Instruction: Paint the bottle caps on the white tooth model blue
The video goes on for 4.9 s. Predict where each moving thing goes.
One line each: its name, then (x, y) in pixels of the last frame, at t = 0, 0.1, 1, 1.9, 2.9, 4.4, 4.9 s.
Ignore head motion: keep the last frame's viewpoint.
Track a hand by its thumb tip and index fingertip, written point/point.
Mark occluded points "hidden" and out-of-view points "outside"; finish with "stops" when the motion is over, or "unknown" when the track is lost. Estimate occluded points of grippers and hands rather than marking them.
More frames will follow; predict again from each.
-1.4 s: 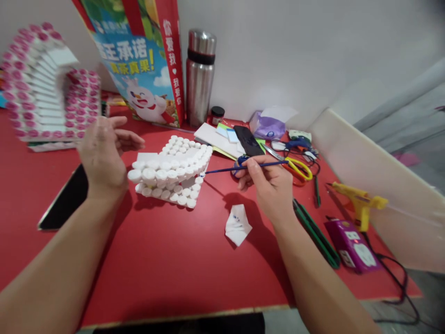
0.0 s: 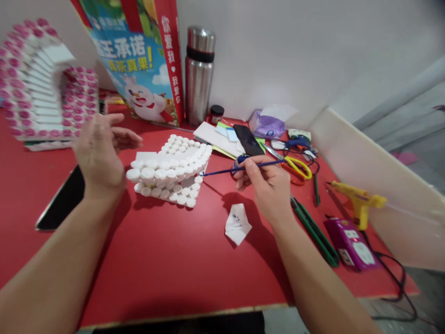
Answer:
right hand: (245, 157)/(241, 167) (244, 157)/(240, 166) (242, 158)/(239, 167) (231, 163)/(229, 173) (233, 161)/(232, 171) (240, 162)/(237, 173) (242, 160)/(239, 172)

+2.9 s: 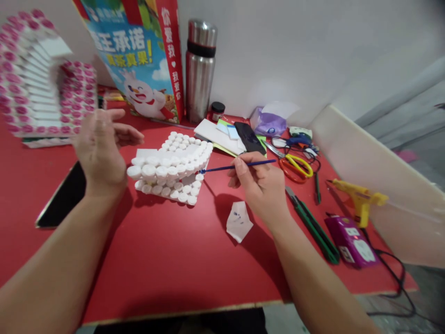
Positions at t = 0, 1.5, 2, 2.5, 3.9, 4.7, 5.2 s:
blue paintbrush: (237, 166) (243, 167) (243, 167) (249, 165) (246, 163) (242, 165) (243, 166)
right hand: (236, 158)/(235, 168) (243, 159)/(240, 171) (245, 158)/(242, 170) (247, 156)/(243, 168) (245, 153)/(242, 164) (239, 156)/(236, 167) (239, 157)/(236, 167)

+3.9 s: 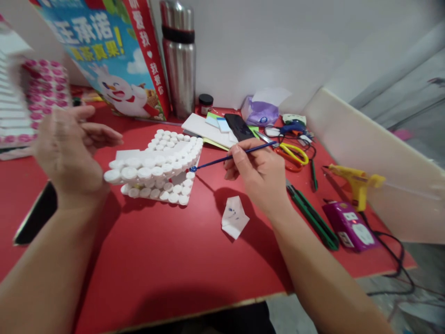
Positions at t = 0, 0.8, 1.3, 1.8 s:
blue paintbrush: (234, 156) (230, 158) (230, 159) (227, 162)
right hand: (232, 145)/(230, 158) (225, 148)/(225, 160) (225, 150)/(224, 161) (222, 153)/(221, 164)

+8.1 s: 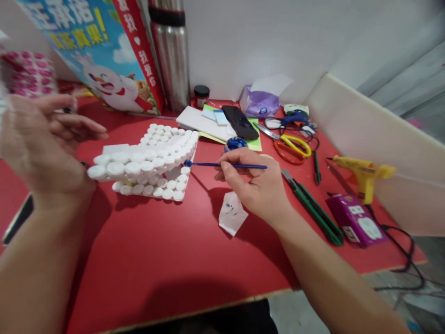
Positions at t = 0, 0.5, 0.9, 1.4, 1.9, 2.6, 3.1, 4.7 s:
blue paintbrush: (227, 166) (245, 154) (260, 139) (262, 140) (252, 146) (242, 152) (240, 152) (238, 154)
right hand: (223, 164)/(219, 170) (246, 148)/(242, 153) (282, 132)/(275, 136) (286, 130)/(275, 136) (252, 131)/(254, 143) (238, 142)/(235, 153) (239, 142)/(236, 153) (231, 144)/(230, 156)

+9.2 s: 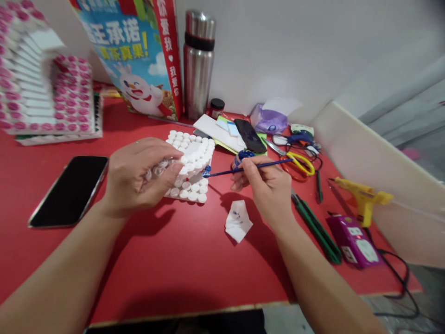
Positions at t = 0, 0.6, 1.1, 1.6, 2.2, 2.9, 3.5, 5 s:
blue paintbrush: (248, 168) (255, 165) (253, 166) (255, 169) (253, 171) (258, 166) (251, 190) (245, 194)
right hand: (245, 158)/(242, 169) (252, 155)/(248, 166) (249, 157)/(245, 166) (250, 162)/(246, 168) (248, 166)/(245, 174) (250, 161)/(250, 167) (249, 181)/(246, 187) (241, 188)/(235, 191)

